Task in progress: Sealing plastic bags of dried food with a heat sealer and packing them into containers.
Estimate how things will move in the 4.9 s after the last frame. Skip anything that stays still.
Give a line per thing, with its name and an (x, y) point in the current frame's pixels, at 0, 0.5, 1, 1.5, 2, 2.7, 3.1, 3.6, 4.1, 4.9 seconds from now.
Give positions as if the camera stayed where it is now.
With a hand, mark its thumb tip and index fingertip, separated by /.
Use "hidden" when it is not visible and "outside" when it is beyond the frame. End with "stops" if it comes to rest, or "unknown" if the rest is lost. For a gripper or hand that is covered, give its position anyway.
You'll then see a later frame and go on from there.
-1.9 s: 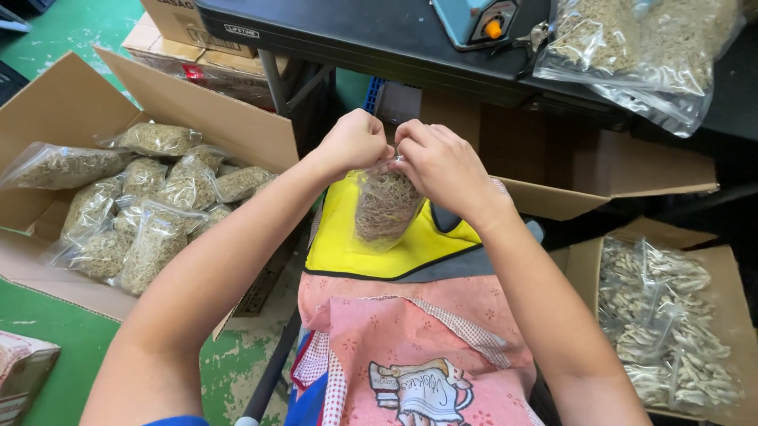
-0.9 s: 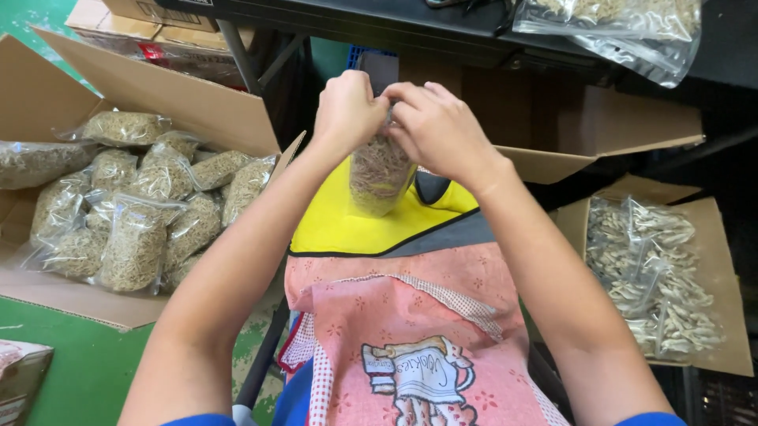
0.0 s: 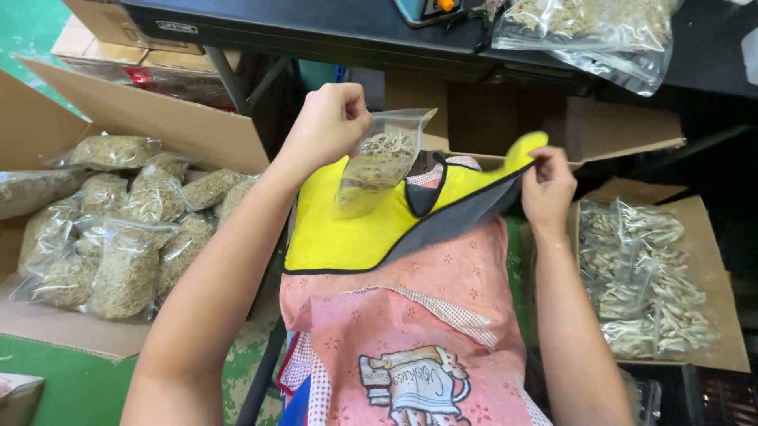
clear zip bag of dried fish: (379, 161) (352, 181) (353, 170) (352, 178) (340, 174) (343, 199) (338, 187) (336, 191) (337, 178) (361, 177)
yellow and gray cloth: (391, 213) (359, 218) (359, 217) (357, 218) (351, 237) (360, 216) (356, 219) (355, 221) (371, 230) (398, 215)
left hand: (361, 123)/(360, 131) (352, 108)/(351, 118) (352, 146)/(366, 125) (365, 144)/(367, 131) (344, 100)/(341, 90) (358, 141)/(369, 143) (357, 154)/(359, 145) (352, 143)/(353, 134) (304, 127)/(306, 127) (317, 139)/(318, 139)
right hand: (533, 168)/(532, 155) (355, 165)/(359, 138) (361, 138)/(361, 109) (368, 142)/(350, 111) (366, 201)/(344, 172) (363, 154)/(372, 118) (371, 155)/(352, 122) (354, 144)/(347, 106) (407, 170)/(378, 141) (498, 161)/(489, 116)

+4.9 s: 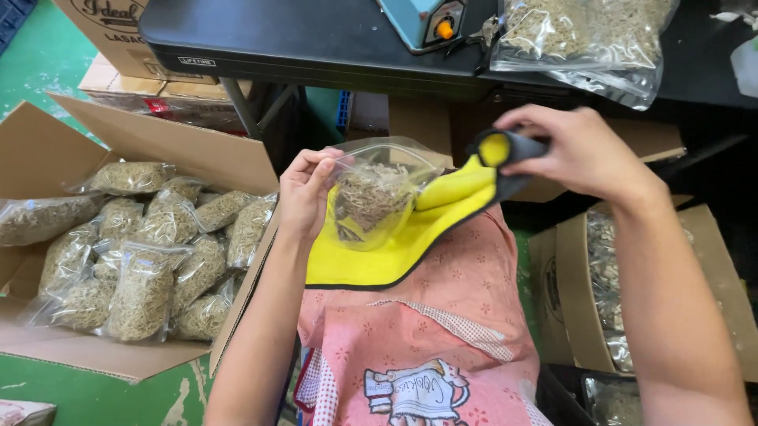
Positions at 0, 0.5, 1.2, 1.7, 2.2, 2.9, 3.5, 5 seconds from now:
clear zip bag of dried fish: (375, 195) (381, 198) (385, 200) (381, 196) (378, 200) (357, 237) (337, 223) (348, 229)
left hand: (333, 160)/(334, 160) (339, 167)/(340, 166) (350, 172)/(349, 169) (390, 209)/(372, 153) (381, 173)/(379, 170) (374, 243)/(376, 211) (360, 246)/(356, 229) (378, 259)/(371, 208)
right hand: (506, 176)/(496, 134) (445, 205)/(454, 120) (418, 120)/(409, 109) (384, 202)/(383, 160) (377, 174)/(383, 167) (378, 203)/(384, 215) (282, 239)/(297, 240) (409, 217)/(398, 210)

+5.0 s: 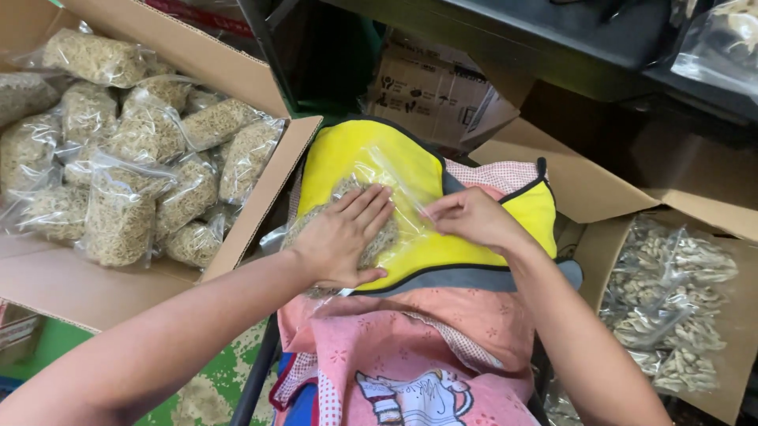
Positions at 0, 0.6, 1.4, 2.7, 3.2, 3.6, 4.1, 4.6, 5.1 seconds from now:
clear zip bag of dried fish: (355, 225) (356, 220) (359, 217) (354, 214) (361, 218) (368, 219) outside outside outside
left hand: (384, 276)/(390, 205) (385, 275)/(394, 204) (389, 270)/(396, 201) (389, 261)/(395, 193) (392, 261)/(400, 202) (320, 185)/(320, 186) outside outside outside
right hand: (434, 228)/(423, 210) (424, 215)/(420, 204) (399, 188)/(410, 192) (355, 151)/(360, 148) (405, 183)/(408, 182) (442, 179)/(438, 184) outside outside outside

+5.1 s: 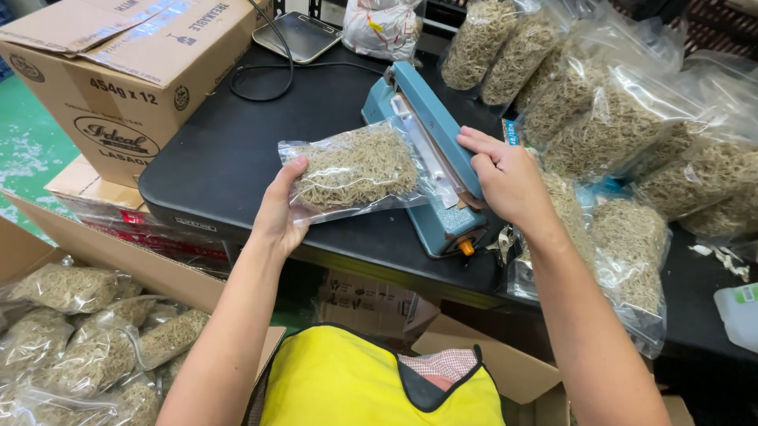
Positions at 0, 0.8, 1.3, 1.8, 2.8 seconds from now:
blue heat sealer: (429, 154) (429, 155) (429, 155) (435, 153) (457, 166)
left hand: (306, 153)/(316, 158) (305, 151)/(317, 157) (299, 149)/(311, 155) (373, 180)/(371, 171) (367, 197)/(371, 197)
right hand: (482, 160)/(453, 137) (479, 163)/(453, 139) (476, 167)/(461, 182) (480, 163)/(465, 174) (507, 142)/(522, 110)

